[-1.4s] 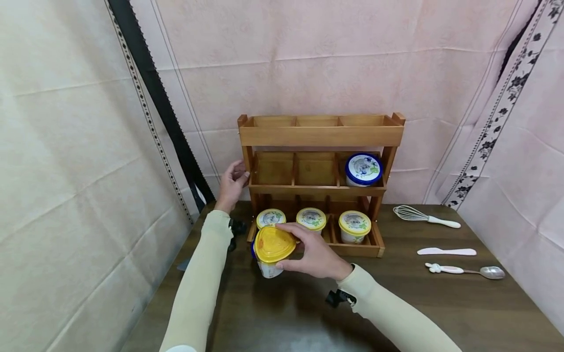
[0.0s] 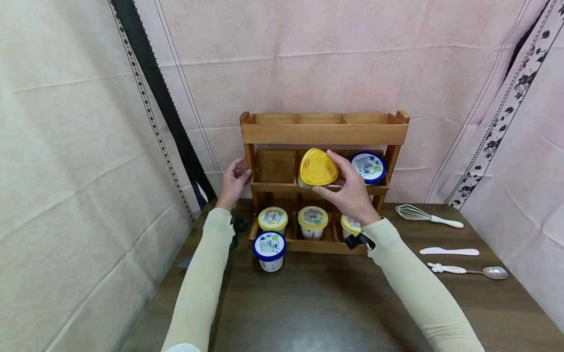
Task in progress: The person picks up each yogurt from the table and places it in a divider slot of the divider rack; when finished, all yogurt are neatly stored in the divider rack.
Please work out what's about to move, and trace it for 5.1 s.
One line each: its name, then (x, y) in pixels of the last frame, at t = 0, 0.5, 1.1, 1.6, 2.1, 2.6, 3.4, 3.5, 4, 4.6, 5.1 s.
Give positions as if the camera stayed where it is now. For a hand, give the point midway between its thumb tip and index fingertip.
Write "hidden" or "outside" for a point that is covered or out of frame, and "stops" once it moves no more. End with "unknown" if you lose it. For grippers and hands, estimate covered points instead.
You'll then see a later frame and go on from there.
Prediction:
right hand: (318, 171) (322, 166) (320, 165) (319, 166) (323, 167) (323, 177) (298, 208) (295, 211) (283, 222) (277, 234) (272, 242)

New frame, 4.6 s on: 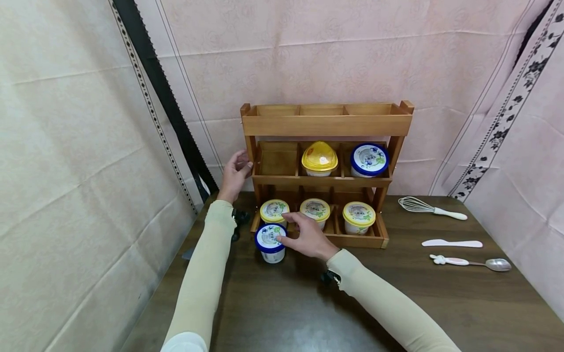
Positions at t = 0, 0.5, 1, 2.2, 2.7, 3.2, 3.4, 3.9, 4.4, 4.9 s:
yogurt cup with blue lid: (271, 242) (271, 243) (271, 242) (270, 223) (272, 205) (271, 181) (272, 172) (274, 159) stops
right hand: (278, 227) (273, 235) (273, 238) (273, 220) (274, 200) (275, 180) (275, 172) (277, 160) stops

